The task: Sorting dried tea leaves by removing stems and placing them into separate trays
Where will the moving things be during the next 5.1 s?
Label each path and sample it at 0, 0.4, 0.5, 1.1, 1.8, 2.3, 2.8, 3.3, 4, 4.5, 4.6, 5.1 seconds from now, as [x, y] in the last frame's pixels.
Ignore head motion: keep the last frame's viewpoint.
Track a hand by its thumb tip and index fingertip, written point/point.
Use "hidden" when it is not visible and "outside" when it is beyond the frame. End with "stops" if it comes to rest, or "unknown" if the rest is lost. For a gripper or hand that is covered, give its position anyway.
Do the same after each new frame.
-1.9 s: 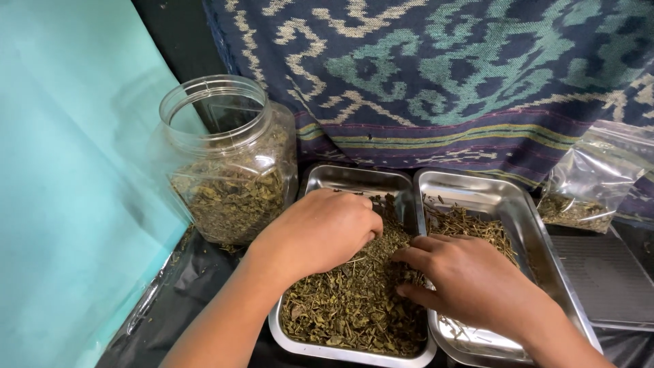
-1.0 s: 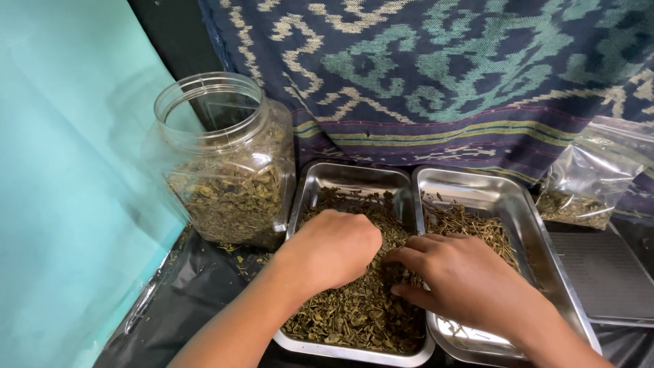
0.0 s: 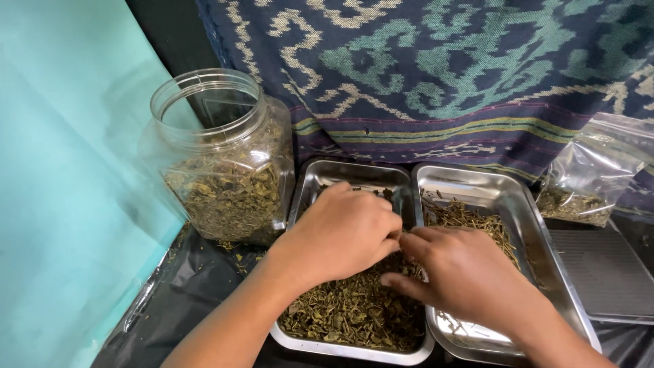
pinch of dried tea leaves: hidden hidden hidden hidden hidden hidden hidden hidden hidden [376, 230] [374, 223] [367, 194]
left hand: [401, 243]/[384, 247] [425, 221]/[420, 223] [426, 221]/[420, 222] [420, 225]/[410, 230] [367, 241]/[349, 237] [334, 236]/[336, 249] [375, 245]/[378, 235] [374, 241]/[360, 257] [360, 267]/[339, 263] [377, 239]/[368, 240] [377, 236]/[376, 231] [371, 208]/[377, 192]
right hand: [386, 281]/[405, 252] [417, 235]/[409, 235] [422, 235]/[410, 231] [421, 238]/[424, 246] [416, 270]/[430, 271] [442, 257]/[448, 255] [464, 253]/[465, 226] [446, 267]/[441, 226] [443, 269]/[431, 228] [437, 271]/[431, 233] [438, 271]/[426, 232] [434, 275]/[424, 234]

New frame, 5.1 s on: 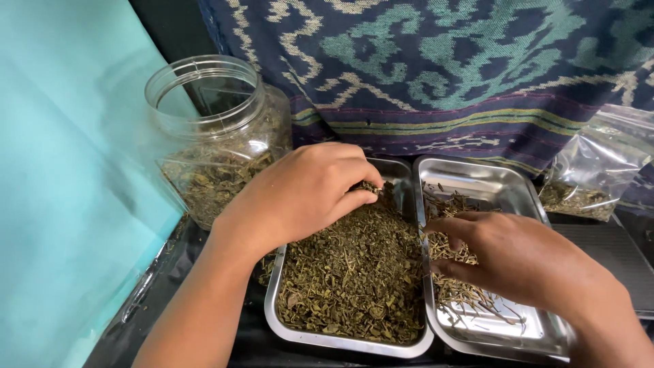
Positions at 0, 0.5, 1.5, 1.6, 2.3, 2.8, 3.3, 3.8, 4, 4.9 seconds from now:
pinch of dried tea leaves: [368, 187] [331, 162] [364, 222] [359, 213] [197, 76] hidden hidden hidden hidden hidden
left hand: [372, 201]/[378, 185] [340, 175]/[345, 162] [364, 234]/[368, 232] [363, 225]/[365, 224] [211, 75]/[211, 67] [230, 86]/[225, 114] [291, 99]/[292, 96] [382, 295]/[385, 255] [361, 253]/[366, 265] [347, 182]/[355, 177]

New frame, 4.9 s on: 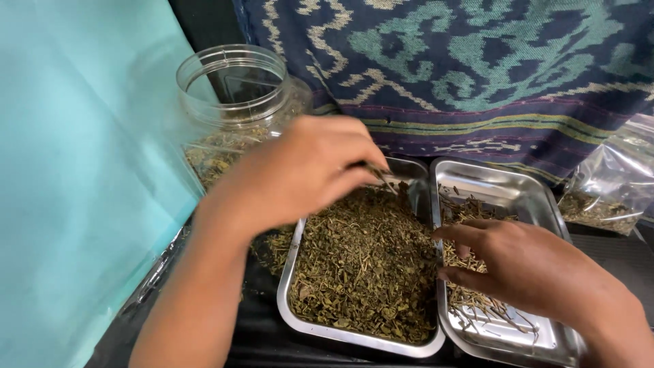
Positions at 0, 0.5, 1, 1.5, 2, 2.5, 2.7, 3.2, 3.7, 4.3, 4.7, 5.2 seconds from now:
thin dried tea stem: [381, 177] hidden hidden hidden [436, 258] [439, 282] hidden hidden hidden hidden hidden hidden
dried tea sprig with leaves: hidden hidden hidden hidden hidden hidden hidden hidden hidden [401, 216] [407, 229] [425, 236]
left hand: [369, 178]/[377, 173] [389, 229]/[391, 231] [368, 230]/[374, 243] [385, 238]/[381, 240] [434, 261]/[422, 252] [443, 299]/[420, 258] [429, 286]/[431, 249] [381, 237]/[394, 220] [378, 226]/[375, 236] [402, 231]/[400, 218] [409, 242]/[410, 232] [422, 244]/[426, 235]
right hand: [442, 276]/[430, 234] [440, 275]/[427, 235] [442, 275]/[429, 234] [446, 275]/[438, 231] [436, 274]/[438, 261] [449, 296]/[445, 302] [454, 277]/[456, 277] [499, 252]/[501, 258] [491, 260]/[480, 224] [486, 264]/[475, 226] [469, 263]/[462, 227] [458, 257]/[461, 260]

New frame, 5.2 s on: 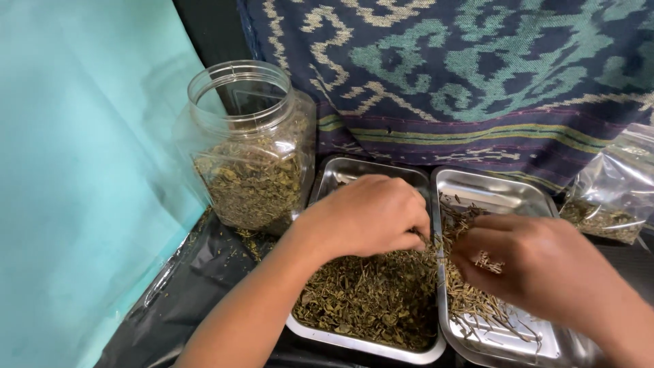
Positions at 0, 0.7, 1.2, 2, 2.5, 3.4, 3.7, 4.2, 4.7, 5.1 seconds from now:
dried tea sprig with leaves: [424, 240] [455, 235] hidden hidden hidden hidden hidden hidden hidden hidden
left hand: [421, 248]/[425, 239] [459, 242]/[464, 234] [348, 113]/[361, 119] [275, 65]/[280, 71] [404, 242]/[415, 224] [396, 254]/[394, 244] [386, 233]/[388, 246] [369, 222]/[370, 235] [364, 225]/[364, 243] [356, 223]/[362, 242]
right hand: [457, 261]/[460, 264] [456, 253]/[471, 261] [526, 243]/[512, 232] [496, 260]/[488, 220] [434, 271]/[425, 231] [424, 258]/[433, 255] [428, 262]/[424, 246] [417, 264]/[412, 253] [428, 257]/[431, 251] [462, 256]/[463, 260]

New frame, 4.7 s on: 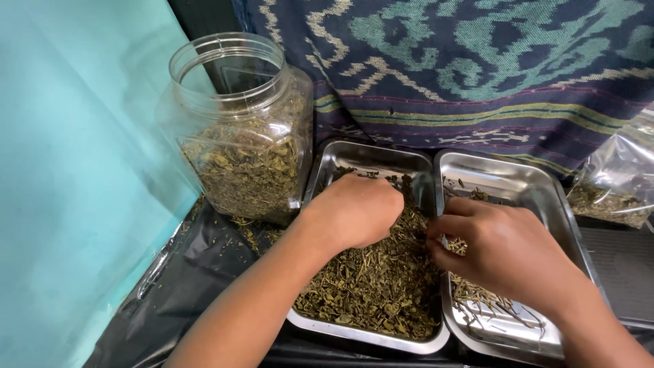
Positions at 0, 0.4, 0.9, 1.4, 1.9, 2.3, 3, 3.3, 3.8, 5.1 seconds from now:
left hand: [364, 214]/[364, 233] [356, 212]/[363, 232] [366, 212]/[355, 230] [397, 224]/[364, 230] [395, 231]/[364, 235] [399, 235]/[369, 232] [413, 236]/[370, 242] [419, 246]/[367, 246] [427, 230]/[377, 231] [426, 248]/[444, 236]
right hand: [431, 247]/[435, 240] [467, 245]/[467, 249] [481, 243]/[474, 209] [477, 245]/[468, 212] [478, 249]/[478, 219] [480, 251]/[487, 231] [478, 252]/[469, 217] [475, 253]/[466, 212] [467, 255]/[457, 219] [468, 258]/[454, 220]

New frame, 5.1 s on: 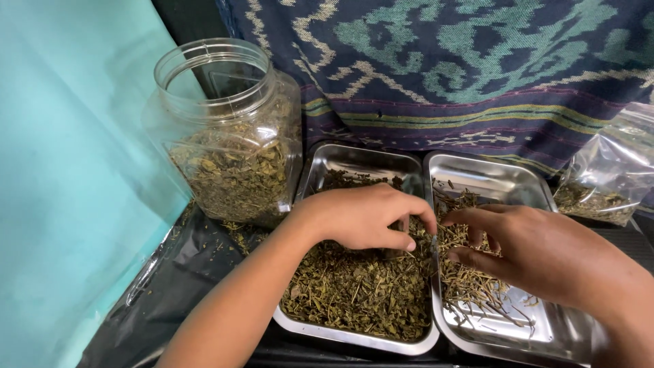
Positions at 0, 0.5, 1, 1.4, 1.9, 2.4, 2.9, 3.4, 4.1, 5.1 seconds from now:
left hand: [414, 248]/[433, 236] [386, 234]/[381, 230] [402, 238]/[367, 244] [405, 246]/[368, 249] [401, 236]/[368, 246] [413, 239]/[374, 245] [416, 248]/[385, 267] [426, 238]/[397, 261] [410, 230]/[416, 221] [411, 238]/[417, 221]
right hand: [456, 257]/[443, 220] [435, 265]/[423, 226] [432, 266]/[421, 232] [426, 269]/[418, 237] [414, 275]/[404, 246] [412, 257]/[426, 251] [412, 256]/[425, 256] [408, 257]/[429, 249] [409, 293]/[410, 269] [447, 261]/[443, 257]

